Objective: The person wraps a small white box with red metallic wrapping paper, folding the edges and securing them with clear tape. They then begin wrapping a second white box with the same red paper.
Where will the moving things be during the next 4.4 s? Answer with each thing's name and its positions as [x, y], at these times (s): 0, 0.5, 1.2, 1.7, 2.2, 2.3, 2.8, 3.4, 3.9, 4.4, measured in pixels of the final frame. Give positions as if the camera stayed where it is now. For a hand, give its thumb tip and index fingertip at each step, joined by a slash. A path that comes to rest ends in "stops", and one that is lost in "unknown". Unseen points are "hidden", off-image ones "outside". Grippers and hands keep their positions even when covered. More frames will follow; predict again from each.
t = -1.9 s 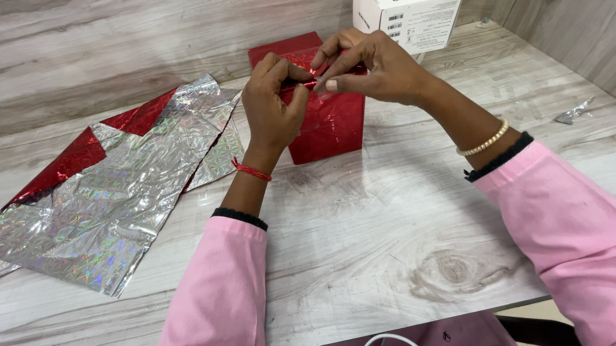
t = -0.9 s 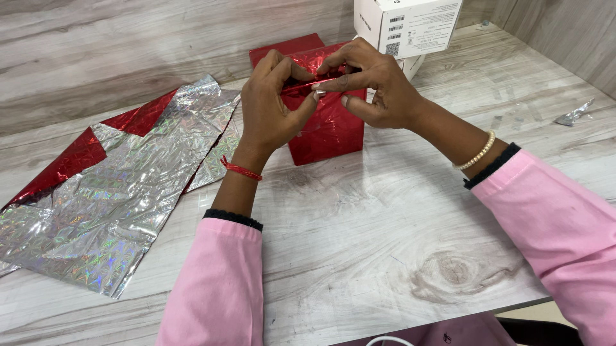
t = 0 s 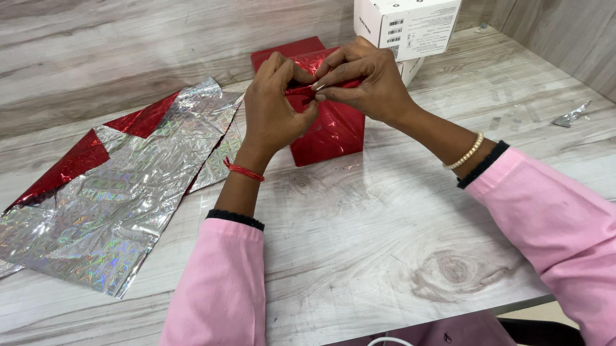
red foil-wrapped box: [326, 114] [325, 111] [326, 112] [324, 112] [324, 112] [324, 111] [325, 112] [325, 112] [322, 109] [317, 106]
left hand: [315, 100]/[305, 87] [315, 100]/[303, 88] [316, 96]/[303, 87] [315, 100]/[300, 88] [315, 101]/[301, 89] [315, 100]/[301, 88] [315, 101]/[301, 88] [321, 101]/[301, 86] [327, 112]/[299, 81] [318, 144]/[277, 119]
right hand: [319, 97]/[317, 86] [333, 69]/[325, 57] [315, 91]/[318, 83] [321, 74]/[323, 69] [320, 75]/[326, 70] [320, 72]/[328, 67] [318, 79]/[332, 71] [317, 88]/[335, 73] [323, 113]/[325, 46] [340, 154]/[353, 93]

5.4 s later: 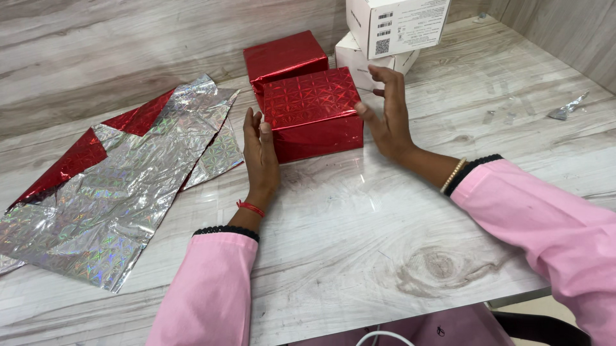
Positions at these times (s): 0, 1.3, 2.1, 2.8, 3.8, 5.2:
red foil-wrapped box: [312, 112] [318, 104] [315, 86] [317, 98] [270, 11] [276, 39]
left hand: [263, 125]/[249, 109] [314, 158]/[268, 101] [319, 151]/[280, 111] [319, 151]/[274, 113] [259, 66]/[238, 58] [240, 138]/[222, 143]
right hand: [357, 107]/[371, 68] [378, 77]/[428, 54] [379, 71]/[405, 42] [347, 145]/[358, 95] [309, 56]/[328, 27] [332, 97]/[332, 97]

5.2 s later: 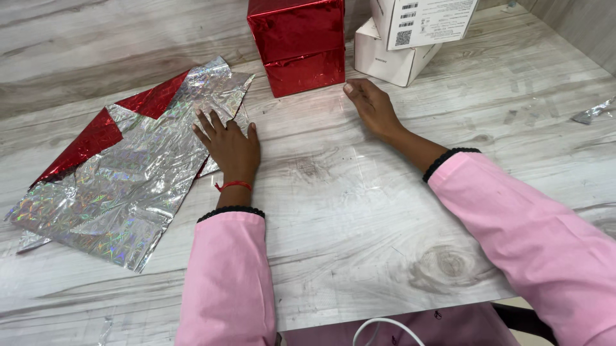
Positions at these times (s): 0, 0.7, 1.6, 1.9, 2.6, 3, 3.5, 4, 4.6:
white printed cardboard box: [424, 17] [424, 17] [424, 17] [416, 12] [413, 13] [416, 72] [347, 123] [345, 119] [349, 111]
red and silver wrapping paper sheet: [130, 165] [195, 168] [348, 166] [348, 170] [351, 170] [354, 176] [361, 175] [366, 180] [361, 177]
left hand: [253, 125]/[234, 129] [322, 129]/[269, 110] [326, 136]/[327, 126] [370, 178]/[359, 140] [382, 179]/[348, 144] [365, 175]/[338, 155] [292, 171]/[279, 162] [303, 195]/[286, 173] [259, 146]/[268, 140]
right hand: [348, 87]/[348, 86] [352, 103]/[348, 108] [390, 56]/[379, 48] [395, 28]/outside [430, 1]/outside [510, 44]/[441, 21] [388, 129]/[386, 77] [380, 135]/[382, 76] [401, 105]/[413, 108]

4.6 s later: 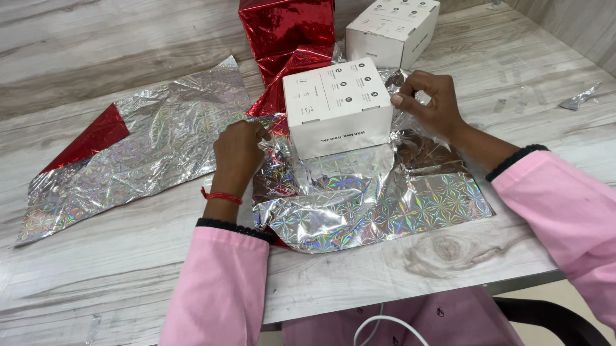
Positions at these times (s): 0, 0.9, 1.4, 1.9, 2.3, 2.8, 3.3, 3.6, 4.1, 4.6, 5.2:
red and silver wrapping paper sheet: [356, 169] [357, 171] [352, 164] [357, 149] [347, 138] [345, 138] [340, 139] [346, 132] [343, 112] [342, 102] [329, 106]
left hand: [256, 144]/[265, 138] [255, 206]/[282, 169] [270, 168]/[274, 161] [262, 142]/[273, 133] [258, 143]/[263, 137] [266, 133]/[270, 130] [268, 129]/[270, 134] [244, 109]/[261, 118] [263, 117]/[261, 113] [239, 98]/[247, 110] [243, 107]/[254, 107]
right hand: [393, 99]/[404, 102] [440, 162]/[401, 138] [424, 147]/[416, 144] [420, 92]/[411, 91] [431, 115]/[399, 99] [439, 191]/[377, 147] [386, 181]/[390, 141] [406, 107]/[407, 85] [421, 59]/[431, 43] [437, 41]/[434, 45] [400, 54]/[392, 59]

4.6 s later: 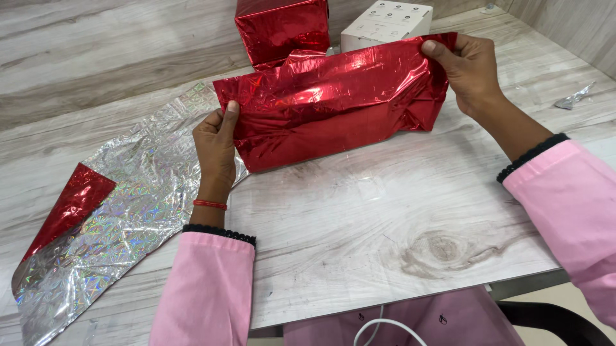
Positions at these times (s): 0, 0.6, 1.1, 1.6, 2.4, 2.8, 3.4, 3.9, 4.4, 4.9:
red and silver wrapping paper sheet: [334, 106] [323, 111] [316, 112] [314, 117] [329, 115] [331, 116] [333, 119] [335, 119] [334, 119] [334, 126]
left hand: [233, 104]/[241, 115] [237, 112]/[248, 112] [229, 108]/[239, 101] [217, 105]/[224, 103] [348, 149]/[331, 107] [332, 146]/[305, 108] stops
right hand: [426, 45]/[424, 49] [392, 58]/[384, 63] [380, 62]/[372, 66] [386, 62]/[383, 69] [407, 49]/[399, 51] [396, 35]/[397, 36] [339, 76]/[329, 71] [318, 65]/[294, 60] [288, 55]/[277, 44] [283, 83]/[250, 71]

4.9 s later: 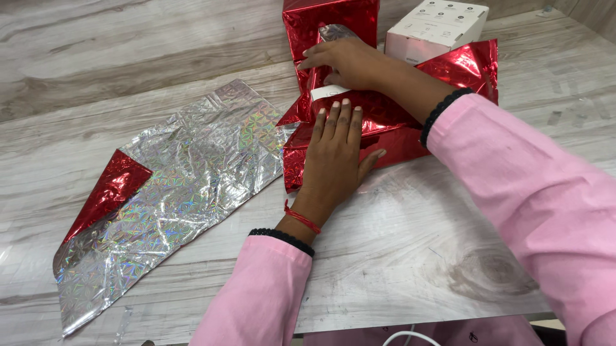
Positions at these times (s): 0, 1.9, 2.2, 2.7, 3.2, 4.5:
red and silver wrapping paper sheet: [380, 125] [384, 112] [388, 111] [391, 114] [391, 115] [388, 123]
left hand: [384, 149]/[356, 107] [385, 147]/[355, 105] [391, 129]/[359, 112] [387, 107]/[373, 88] [385, 107]/[374, 84] [385, 108]/[375, 83]
right hand: [326, 76]/[294, 63] [414, 21]/[415, 16] [437, 29]/[431, 28] [453, 87]/[501, 29] [509, 123]/[494, 113] [380, 72]/[385, 38]

